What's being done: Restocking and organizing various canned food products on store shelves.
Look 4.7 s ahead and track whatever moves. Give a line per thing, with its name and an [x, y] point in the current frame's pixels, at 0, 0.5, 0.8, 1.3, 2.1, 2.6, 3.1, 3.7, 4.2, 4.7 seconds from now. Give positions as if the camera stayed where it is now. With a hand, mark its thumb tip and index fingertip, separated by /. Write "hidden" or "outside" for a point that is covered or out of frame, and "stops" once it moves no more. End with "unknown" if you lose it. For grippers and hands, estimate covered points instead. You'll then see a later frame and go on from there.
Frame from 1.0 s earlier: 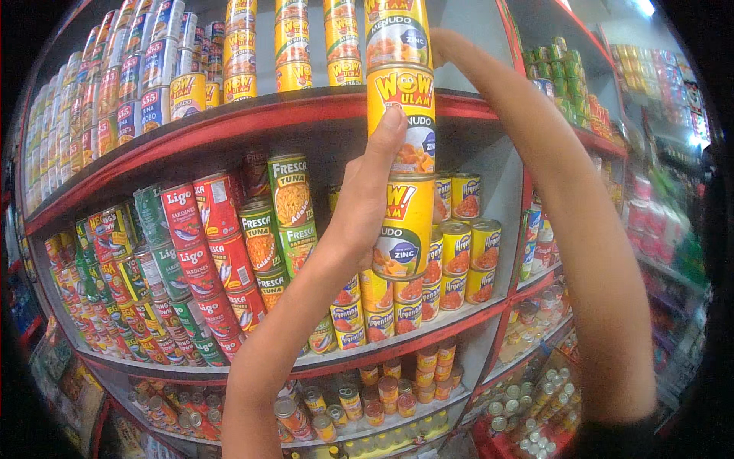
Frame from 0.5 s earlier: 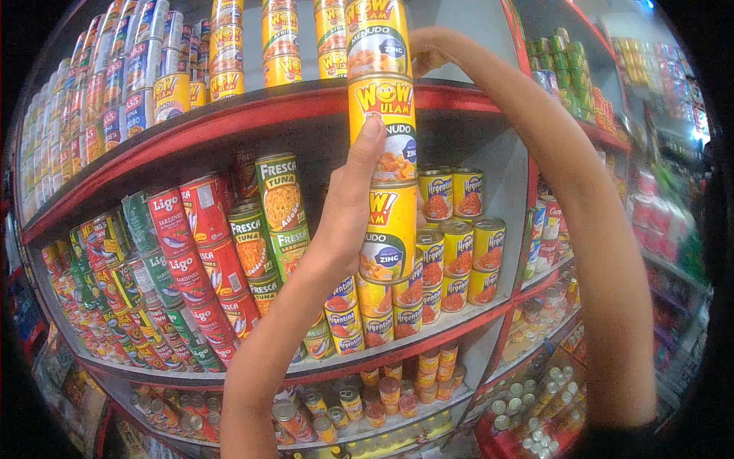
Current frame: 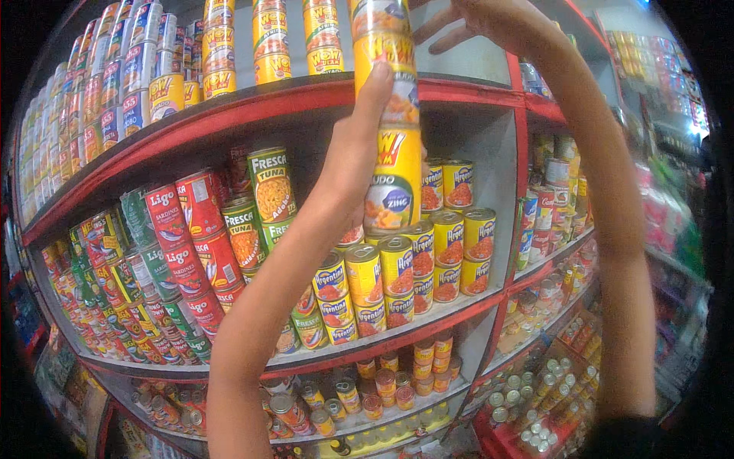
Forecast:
stack of yellow Wow Ulam menudo cans: [388, 92] [424, 11] [423, 12] [421, 30] [418, 28] [412, 23] [459, 50] hidden hidden hidden
left hand: [383, 68]/[411, 123] outside/[432, 0] outside/[424, 5] [449, 28]/[430, 39] [441, 58]/[423, 48] [445, 59]/[424, 52] [433, 127]/[419, 103] outside outside outside
right hand: outside outside outside outside [399, 4]/outside [398, 30]/[409, 23] [464, 148]/[456, 109] outside/[356, 454] outside outside

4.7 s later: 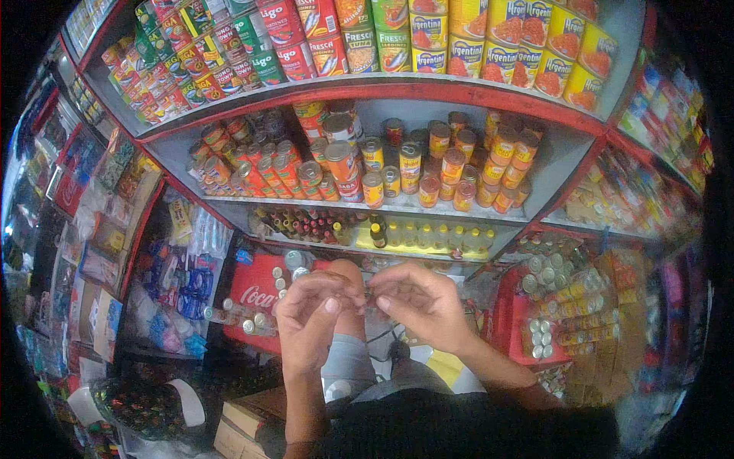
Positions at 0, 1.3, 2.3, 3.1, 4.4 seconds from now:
small yellow can with pull-tab lid: [409, 158] [413, 158] [440, 187] [423, 165] [417, 160]
left hand: [335, 301]/[337, 281] [379, 207]/[386, 203] [393, 204]/[403, 194] [387, 189]/[391, 176] [422, 259]/[429, 259]
right hand: [381, 304]/[372, 282] [409, 167]/[425, 150] [465, 177]/[438, 181] [418, 170]/[431, 167] [466, 307]/[473, 299]

